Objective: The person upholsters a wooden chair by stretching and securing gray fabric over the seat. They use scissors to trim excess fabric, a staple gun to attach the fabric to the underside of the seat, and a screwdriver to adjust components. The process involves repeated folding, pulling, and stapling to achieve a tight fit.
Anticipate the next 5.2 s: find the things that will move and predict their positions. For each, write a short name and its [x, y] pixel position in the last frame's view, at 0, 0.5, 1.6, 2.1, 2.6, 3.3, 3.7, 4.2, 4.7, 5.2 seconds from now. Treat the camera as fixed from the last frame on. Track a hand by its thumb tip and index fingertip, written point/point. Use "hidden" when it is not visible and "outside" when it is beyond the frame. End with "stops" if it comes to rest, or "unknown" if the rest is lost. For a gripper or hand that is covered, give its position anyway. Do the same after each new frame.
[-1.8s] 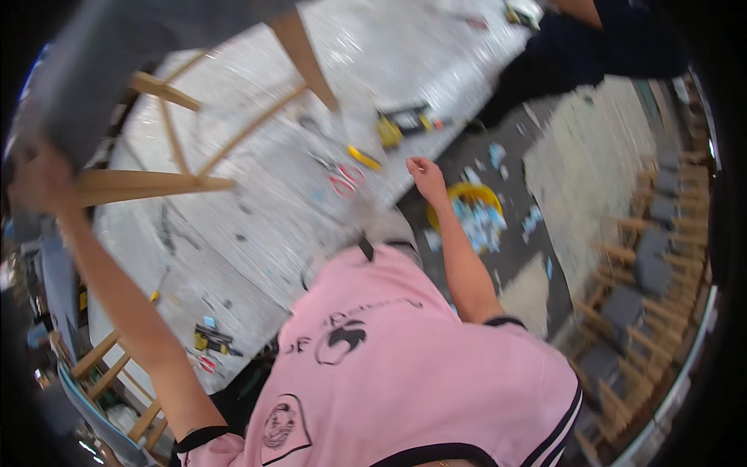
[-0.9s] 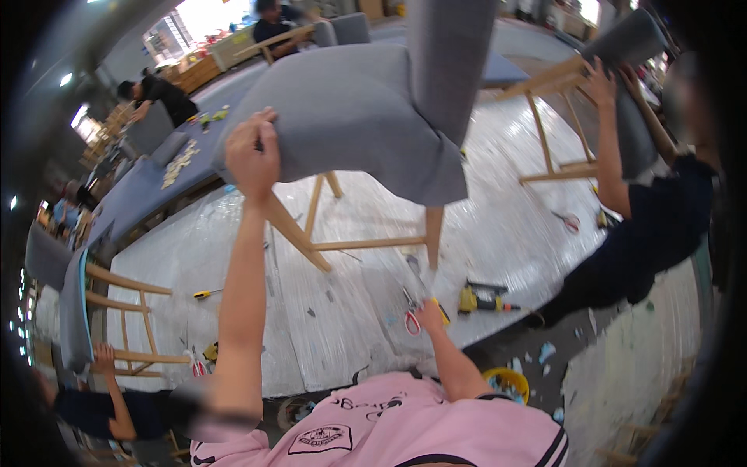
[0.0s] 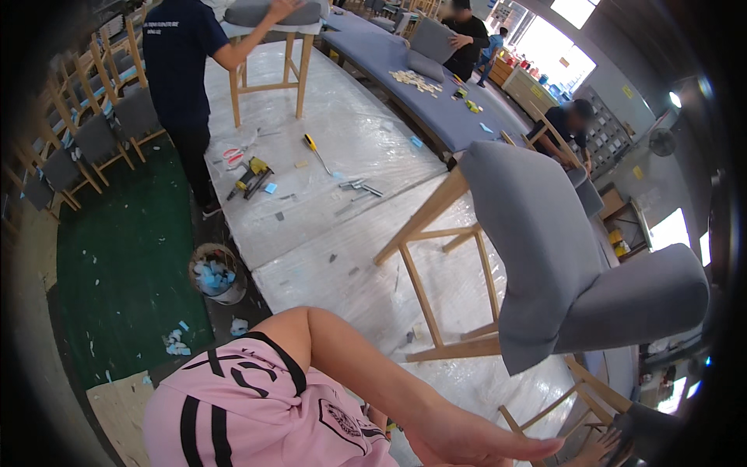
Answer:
scissors with red and white handles: hidden hidden [399, 391] [389, 372] [390, 369] [392, 364] [391, 376] [385, 387] [378, 399] [371, 410]
left hand: [520, 458]/outside [557, 435]/outside [507, 398]/outside [334, 409]/outside [274, 402]/[510, 449] [289, 401]/[522, 412] [376, 407]/[535, 414] [427, 443]/[504, 449] [469, 461]/[538, 448] [450, 313]/[452, 298]
right hand: [373, 393]/[377, 391] [397, 400]/[401, 397] [393, 383]/[395, 378] [367, 360]/[370, 355] [356, 351]/[359, 347] [361, 350]/[364, 346] [377, 364]/[379, 360] [385, 377]/[388, 375] [388, 387]/[391, 385] [365, 404]/[366, 400]

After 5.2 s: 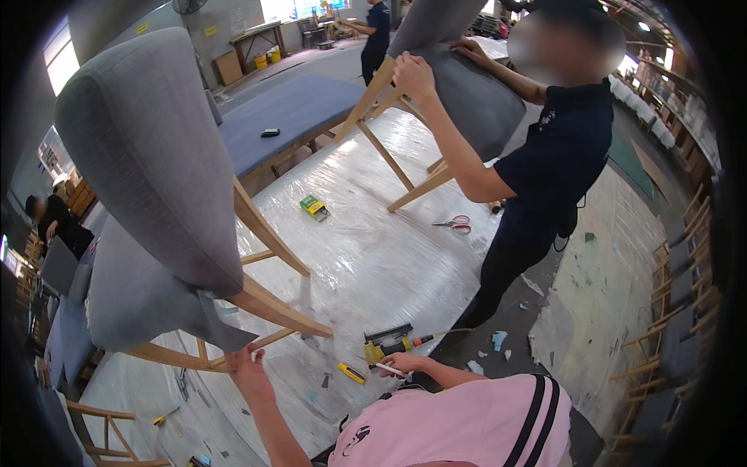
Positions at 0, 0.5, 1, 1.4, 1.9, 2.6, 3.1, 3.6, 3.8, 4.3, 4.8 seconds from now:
scissors with red and white handles: [386, 368] [384, 341] [381, 335] [362, 330] [248, 331] [239, 329] [236, 333] [234, 331] [242, 330] [299, 345] [326, 392]
left hand: [238, 346]/[230, 336] [186, 345]/[183, 319] [229, 299]/[226, 293] [202, 274]/[224, 278] [184, 289]/[210, 315] [199, 279]/[208, 302] [207, 283]/[223, 299] [207, 287]/[219, 293] [210, 287]/[220, 295] [197, 289]/[176, 268] [198, 278]/[183, 244]
right hand: [379, 375]/[379, 369] [378, 350]/[378, 340] [379, 344]/[379, 333] [360, 340]/[357, 326] [244, 328]/[252, 322] [237, 311]/[252, 322] [236, 309]/[241, 325] [232, 316]/[243, 321] [238, 325]/[249, 328] [295, 343]/[300, 341] [326, 395]/[326, 384]

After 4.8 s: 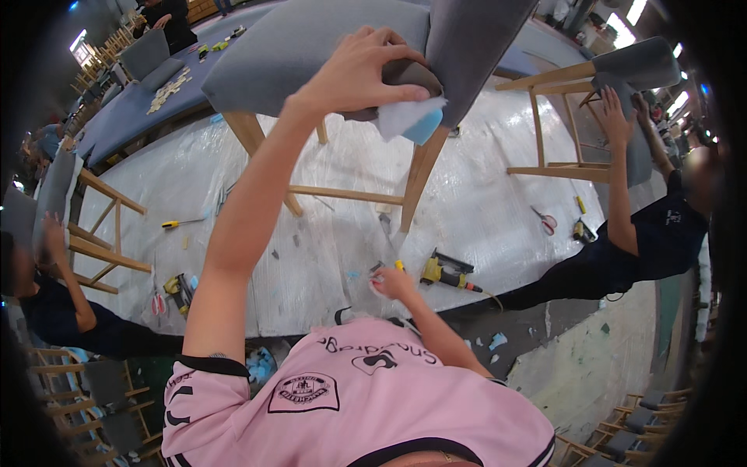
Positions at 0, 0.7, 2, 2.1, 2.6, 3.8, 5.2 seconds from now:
scissors with red and white handles: [378, 280] [356, 287] [381, 287] [388, 287] [407, 193] [364, 278] [365, 284]
light blue foam strip: hidden hidden hidden hidden [415, 154] [439, 146] [352, 308]
left hand: [418, 99]/[417, 65] [407, 76]/[411, 65] [384, 188]/[372, 154] [386, 178]/[375, 153] [405, 147]/[406, 146] [442, 142]/[450, 152] [379, 131]/[373, 117]
right hand: [371, 284]/[374, 274] [401, 167]/[400, 160] [374, 302]/[384, 289] [376, 296]/[387, 282] [384, 191]/[414, 169] [362, 282]/[367, 274] [427, 104]/[401, 107]

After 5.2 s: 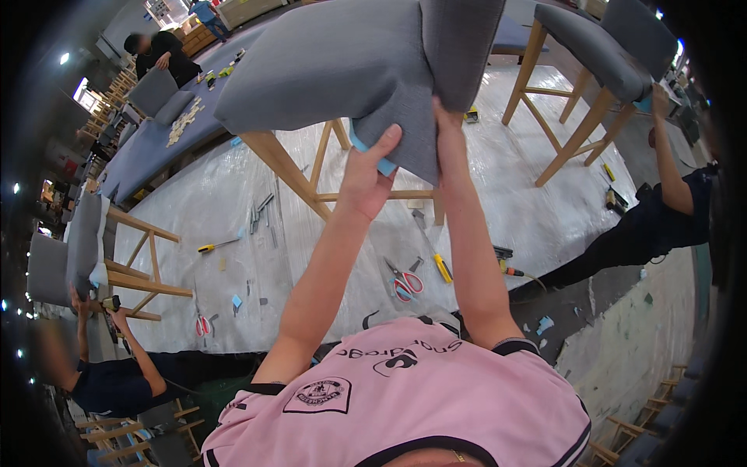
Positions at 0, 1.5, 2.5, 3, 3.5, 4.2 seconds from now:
scissors with red and white handles: [403, 279] [398, 283] [434, 257] [451, 194] [458, 185] [465, 181]
left hand: [394, 124]/[386, 112] [433, 151]/[435, 156] [475, 148]/[489, 119] [475, 145]/[482, 138] [489, 149]/[494, 138] [491, 167]/[494, 155]
right hand: [437, 90]/[412, 98] [400, 282]/[407, 270] [409, 270]/[435, 237] [420, 198]/[449, 165] [439, 178]/[449, 161] [456, 160]/[447, 168]

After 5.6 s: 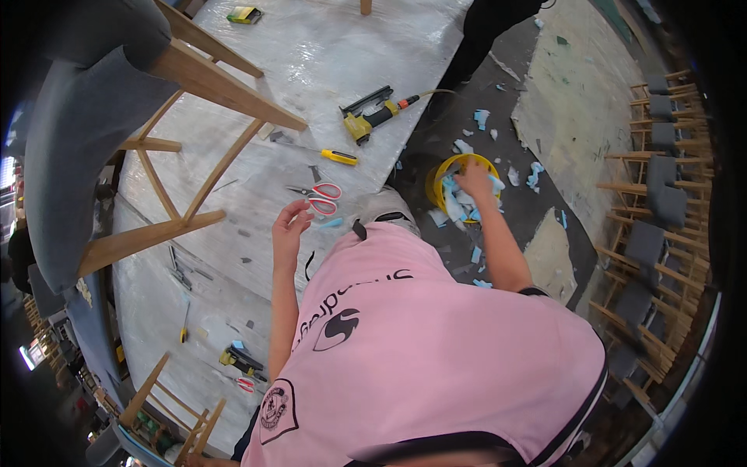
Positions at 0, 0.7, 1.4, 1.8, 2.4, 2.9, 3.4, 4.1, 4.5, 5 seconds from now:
wooden chair with gray fabric upholstery: [99, 146] [99, 146] [99, 146] [99, 146] [99, 146] [99, 146] [99, 146] [86, 168] [91, 158] [96, 147]
left hand: [303, 210]/[301, 199] [220, 180]/[216, 165] [140, 109]/[151, 95] [136, 122]/[170, 99] [133, 121]/[161, 94] [84, 136]/[73, 135] [108, 74]/[85, 68] [98, 71]/[86, 80] [99, 68]/[90, 66] [102, 70]/[90, 72]
right hand: [450, 176]/[462, 158] [155, 101]/[190, 117] [154, 93]/[177, 107] [164, 99]/[159, 118] [145, 120]/[171, 134] [137, 136]/[181, 154] [113, 158]/[159, 179] [103, 177]/[153, 175] [91, 185]/[147, 178] [79, 194]/[138, 181]

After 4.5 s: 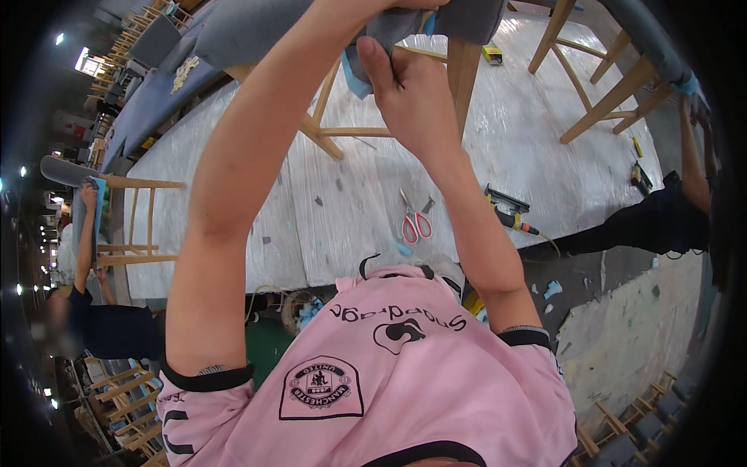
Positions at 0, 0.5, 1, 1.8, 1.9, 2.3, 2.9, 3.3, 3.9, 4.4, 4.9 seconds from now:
wooden chair with gray fabric upholstery: [356, 26] [374, 30] [362, 31] [353, 8] [354, 9] [372, 6] [376, 7] [354, 2] [365, 11] [333, 1] [341, 18]
left hand: outside outside outside [450, 49]/outside [454, 44]/outside [449, 44]/outside [456, 38]/outside outside outside outside [428, 13]/outside
right hand: [358, 46]/[383, 93] [351, 38]/[377, 86] [360, 51]/[389, 97] [423, 73]/[428, 107] [424, 67]/[429, 102] [432, 75]/[444, 102] [434, 75]/[446, 99] [470, 71]/[470, 73] [461, 82]/[463, 93] [471, 75]/[472, 69] [464, 74]/[465, 80]

